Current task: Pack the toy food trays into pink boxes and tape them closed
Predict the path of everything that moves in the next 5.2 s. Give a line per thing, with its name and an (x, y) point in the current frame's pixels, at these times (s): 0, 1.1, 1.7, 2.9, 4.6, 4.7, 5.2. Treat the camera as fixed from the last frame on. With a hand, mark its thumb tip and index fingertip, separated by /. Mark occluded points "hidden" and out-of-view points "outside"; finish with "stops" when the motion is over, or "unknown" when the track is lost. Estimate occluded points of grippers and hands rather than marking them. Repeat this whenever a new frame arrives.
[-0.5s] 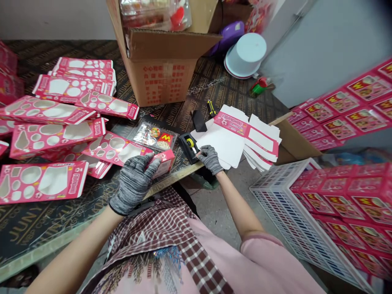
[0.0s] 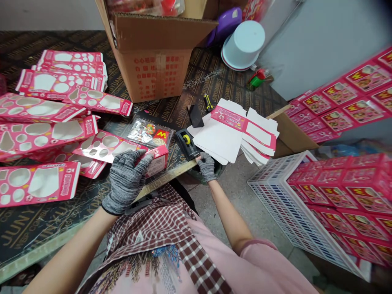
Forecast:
pink window box: (154, 162) (157, 161) (159, 184) hidden (163, 170) (165, 169) (41, 223)
left hand: (143, 164)/(152, 154) (153, 163)/(154, 159) (150, 199)/(148, 177) unknown
right hand: (197, 157)/(198, 161) (160, 163)/(166, 169) (158, 185)/(152, 174) (195, 159)/(196, 160) (176, 173)/(165, 175) (177, 178)/(168, 173) (148, 176)/(146, 165)

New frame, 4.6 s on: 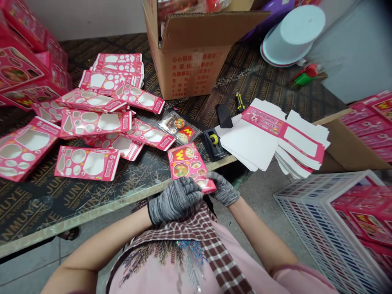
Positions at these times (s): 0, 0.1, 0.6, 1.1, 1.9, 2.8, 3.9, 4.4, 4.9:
pink window box: (189, 167) (191, 165) (92, 194) (64, 204) stops
pink window box: (87, 163) (87, 163) (87, 163) (87, 163) (84, 156) (142, 167) (162, 157) (168, 158) (170, 157)
clear toy food tray: (179, 127) (179, 127) (179, 127) (177, 130) hidden (186, 163) (163, 158) (170, 143) (172, 143)
left hand: (198, 200)/(200, 193) (194, 196)/(192, 184) (72, 201)/(80, 189) (87, 189)/(78, 174) (84, 170)/(85, 161) (152, 183)/(145, 149) (166, 179)/(163, 144) (148, 139)/(160, 138) (156, 141)/(155, 134)
right hand: (202, 171)/(190, 172) (203, 176)/(193, 169) (174, 169)/(172, 159) (182, 142)/(183, 135) unknown

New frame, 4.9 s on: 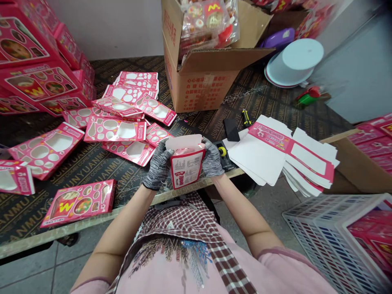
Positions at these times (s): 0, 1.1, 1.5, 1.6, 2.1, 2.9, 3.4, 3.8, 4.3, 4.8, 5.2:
pink window box: (186, 164) (195, 168) (199, 161) (200, 158) (203, 162) (208, 163) (207, 161) (199, 162) (198, 168) (199, 167) (201, 162)
left hand: (174, 149)/(172, 143) (183, 164)/(184, 161) (186, 158)/(199, 147) (185, 158)/(198, 148) (195, 159)/(200, 154) (196, 164)/(203, 158) (203, 161)/(201, 157) unknown

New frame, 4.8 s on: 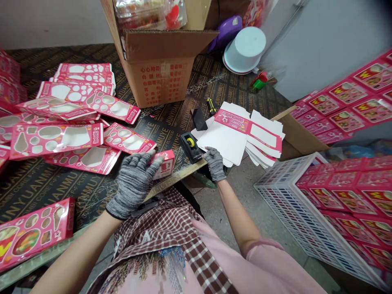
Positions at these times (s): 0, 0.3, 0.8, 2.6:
pink window box: (161, 165) (162, 159) (161, 159) (13, 248)
left hand: (150, 167)/(161, 158) (150, 162)/(159, 152) (151, 165)/(157, 157) (40, 254)/outside
right hand: (202, 154)/(203, 156) (201, 160)/(203, 163) (172, 161)/(161, 165) (152, 172)/(153, 171)

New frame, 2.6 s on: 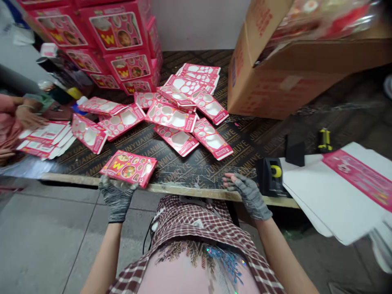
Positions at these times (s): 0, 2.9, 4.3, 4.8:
pink window box: (128, 167) (133, 158) stops
pink window box: (213, 138) (225, 154) (220, 180) (218, 180)
clear toy food tray: (312, 16) hidden (286, 223) (276, 225)
left hand: (135, 179)/(116, 173) (229, 171)/(221, 136) (227, 202)/(241, 176) (221, 202)/(240, 183)

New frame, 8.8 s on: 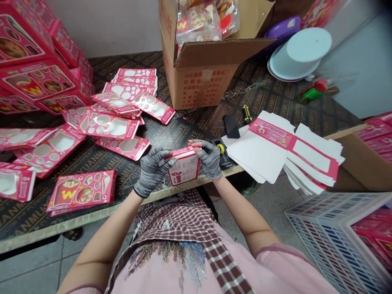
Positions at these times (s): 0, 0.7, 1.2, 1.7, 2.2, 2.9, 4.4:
pink window box: (184, 166) (193, 165) (197, 160) (196, 159) (197, 160) stops
left hand: (174, 158)/(172, 155) (182, 163)/(187, 157) (188, 160)/(195, 154) (187, 158)/(195, 152) (187, 162)/(194, 150) (197, 159)/(193, 159) (190, 162)/(199, 157)
right hand: (195, 146)/(191, 147) (202, 162)/(199, 154) (226, 160)/(227, 161) (227, 168)/(229, 170) (233, 164)/(221, 161) (208, 154)/(204, 173) (231, 160)/(231, 160)

